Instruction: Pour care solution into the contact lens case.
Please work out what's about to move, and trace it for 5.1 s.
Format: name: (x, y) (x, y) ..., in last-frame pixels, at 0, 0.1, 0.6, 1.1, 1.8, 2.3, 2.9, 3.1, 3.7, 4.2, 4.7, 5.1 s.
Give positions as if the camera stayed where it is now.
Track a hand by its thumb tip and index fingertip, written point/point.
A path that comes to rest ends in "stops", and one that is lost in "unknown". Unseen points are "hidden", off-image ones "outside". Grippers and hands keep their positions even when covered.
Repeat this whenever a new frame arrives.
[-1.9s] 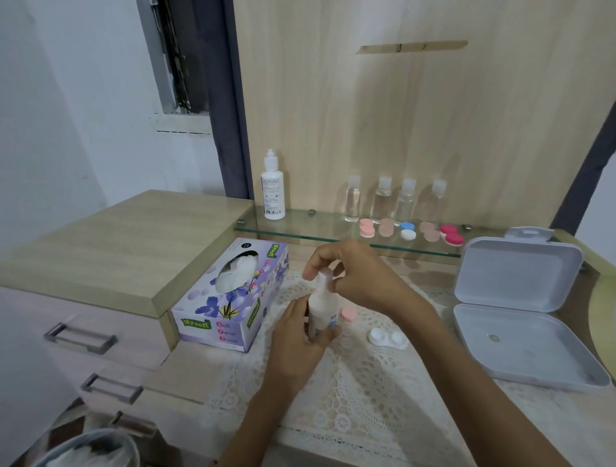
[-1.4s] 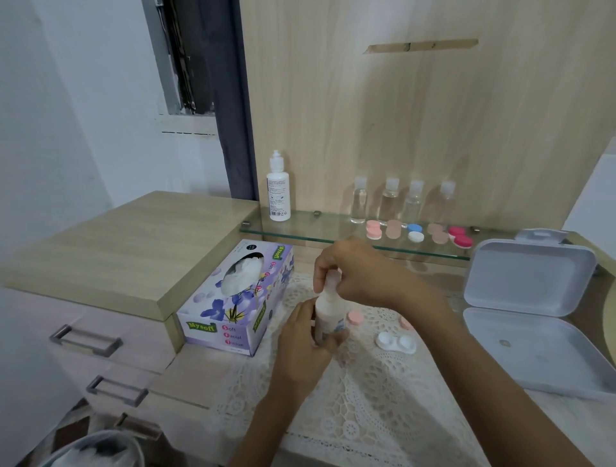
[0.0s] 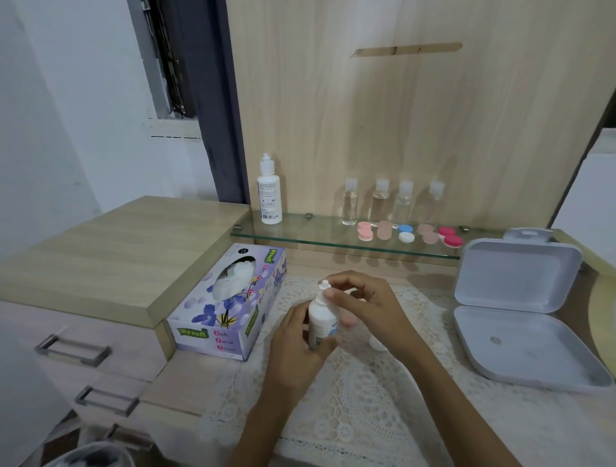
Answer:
small white solution bottle with blue label: (323, 320) (327, 321) (342, 327) (421, 312) (417, 331) (410, 325) (409, 323) (409, 324) (425, 322) (436, 325) stops
contact lens case with white base: (376, 344) (376, 344) (376, 344) (376, 344) (392, 347) stops
left hand: (342, 335)/(324, 302) (347, 339)/(328, 304) (360, 353)/(325, 286) (361, 350)/(357, 325) (385, 346)/(381, 330) stops
right hand: (328, 289)/(323, 284) (328, 292)/(324, 286) (337, 341)/(339, 302) (404, 328)/(409, 290) (424, 362)/(420, 327) (440, 344)/(413, 310) (431, 344)/(409, 305) (429, 343)/(409, 305) (443, 350)/(422, 306) (454, 350)/(431, 310) (450, 345)/(431, 311) (450, 342)/(432, 313)

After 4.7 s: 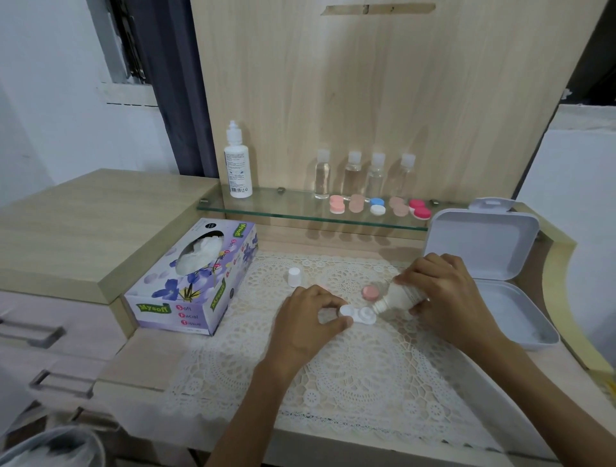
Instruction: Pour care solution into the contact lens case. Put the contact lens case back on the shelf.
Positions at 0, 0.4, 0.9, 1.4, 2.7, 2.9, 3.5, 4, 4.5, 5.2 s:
small white solution bottle with blue label: (402, 296) (401, 296) (403, 287) (306, 232) (267, 268) stops
pink lens case lid: hidden hidden hidden hidden (322, 288) (324, 290) (334, 299) (338, 297) (346, 310) (347, 308)
left hand: (354, 316)/(350, 303) (353, 316)/(348, 302) (353, 317)/(349, 302) (351, 316)/(349, 300) (353, 319)/(349, 305) (354, 319)/(349, 305) (328, 304)/(341, 285) (342, 298)/(344, 293) (339, 315)/(352, 308) (357, 315)/(352, 294)
right hand: (417, 312)/(399, 280) (417, 310)/(400, 282) (399, 311)/(400, 271) (292, 244)/(306, 226) (338, 294)/(316, 286) (337, 291)/(321, 287) (357, 323)/(356, 307) (358, 320)/(355, 305) stops

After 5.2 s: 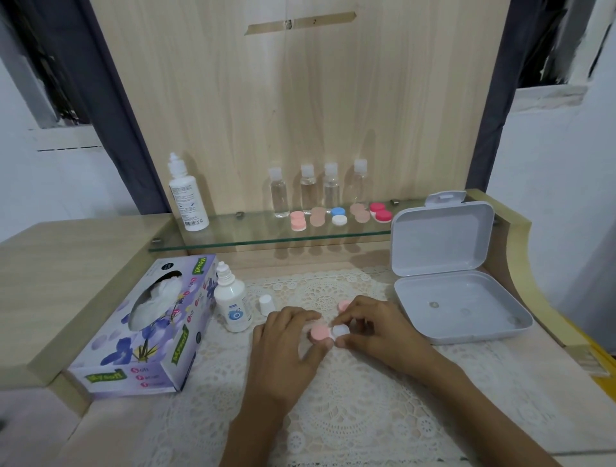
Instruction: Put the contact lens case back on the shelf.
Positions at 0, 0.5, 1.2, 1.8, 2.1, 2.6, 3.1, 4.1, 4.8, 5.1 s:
contact lens case with white base: (330, 334) (330, 335) (330, 335) (329, 336) (329, 335) (330, 336) (330, 336) (329, 337) (334, 301) (306, 235)
pink lens case lid: (321, 332) (319, 333) (320, 332) (320, 333) (319, 333) (320, 333) (320, 333) (319, 334) (327, 291) (301, 227)
pink lens case lid: (344, 306) (344, 306) (344, 316) (338, 330) (339, 330) (339, 330) (340, 330) (340, 332) (340, 302) (311, 236)
left hand: (334, 336)/(325, 314) (324, 335)/(328, 322) (325, 335)/(327, 319) (325, 336)/(327, 320) (325, 336)/(325, 318) (326, 335)/(325, 318) (326, 335)/(325, 319) (325, 335)/(324, 318) (318, 327)/(305, 296) (310, 341)/(304, 295)
right hand: (334, 338)/(329, 323) (334, 339)/(329, 323) (355, 317)/(341, 308) (338, 332)/(325, 322) (328, 338)/(337, 324) (328, 341)/(340, 322) (331, 341)/(329, 315) (331, 343)/(332, 325) (336, 307)/(339, 298) (305, 239)/(313, 232)

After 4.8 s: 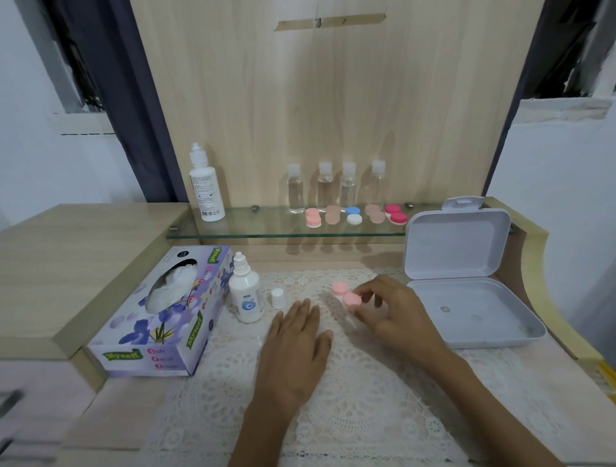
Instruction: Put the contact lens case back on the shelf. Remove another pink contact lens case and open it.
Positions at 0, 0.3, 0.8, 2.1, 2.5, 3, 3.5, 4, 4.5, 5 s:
contact lens case with white base: (346, 298) (322, 231) (293, 215) (297, 218) stops
pink lens case lid: (340, 288) (319, 223) (293, 210) stops
pink lens case lid: (352, 299) (327, 232) (293, 216) stops
contact lens case with white base: (313, 219) (313, 219) hidden (316, 244) (333, 321) (333, 326) stops
pink lens case lid: (312, 213) (312, 213) hidden (313, 237) (325, 315) (324, 322) stops
pink lens case lid: (314, 220) hidden hidden (322, 246) (342, 318) (343, 321) (341, 325) stops
left hand: (329, 322)/(317, 291) (323, 335)/(316, 290) (324, 325)/(321, 331) (328, 329)/(318, 291) (319, 323)/(304, 288) (330, 326)/(331, 306) (329, 327)/(329, 312) (327, 327)/(328, 311) (329, 326)/(324, 309) (328, 325)/(329, 310)
right hand: (348, 304)/(351, 295) (322, 235)/(329, 229) (292, 215)/(300, 210) (322, 247)/(322, 240) (341, 317)/(329, 311) (340, 329)/(327, 310) (342, 328)/(324, 318) (340, 325)/(322, 317) (342, 328)/(325, 320) (343, 329)/(323, 321)

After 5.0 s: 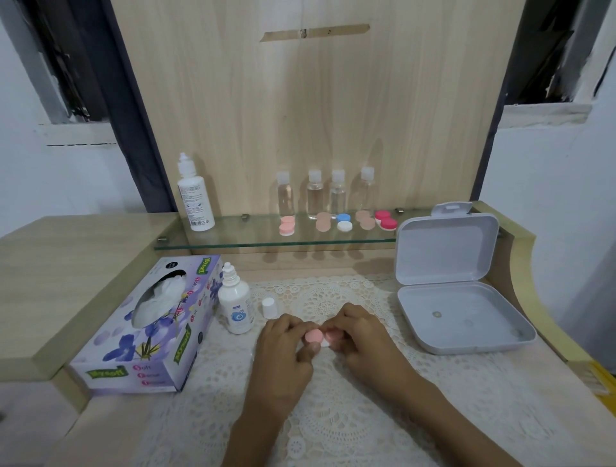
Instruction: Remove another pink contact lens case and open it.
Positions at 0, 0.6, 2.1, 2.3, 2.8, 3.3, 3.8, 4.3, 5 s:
pink lens case lid: (314, 336) (313, 335) (294, 326) (294, 331) (294, 332) hidden hidden hidden hidden
left hand: (320, 335)/(321, 319) (320, 334)/(319, 324) (297, 330)/(291, 310) (297, 336)/(291, 312) (294, 339)/(300, 321) (316, 335)/(317, 325) stops
right hand: (336, 338)/(315, 330) (338, 340)/(316, 331) (334, 339)/(317, 329) (333, 339)/(317, 328) (332, 340)/(316, 327) (333, 339)/(316, 328) (314, 339)/(317, 311) (317, 337)/(326, 328) (318, 337)/(326, 328)

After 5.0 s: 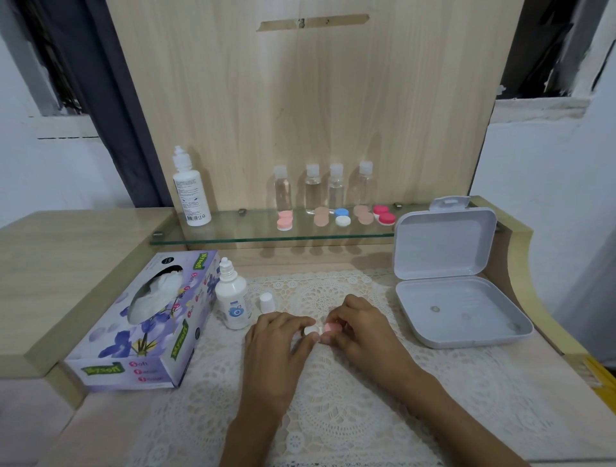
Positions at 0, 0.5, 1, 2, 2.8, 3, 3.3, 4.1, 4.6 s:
pink lens case lid: (332, 328) (332, 329) (331, 329) (332, 332) (333, 329) (333, 329) (333, 330) (333, 329) (338, 315)
right hand: (316, 332)/(324, 323) (316, 331)/(323, 325) (315, 332)/(324, 328) (337, 338)/(320, 318) (314, 335)/(322, 309) (325, 334)/(320, 310) (320, 336)/(323, 309) (329, 338)/(319, 312) (339, 314)/(333, 304)

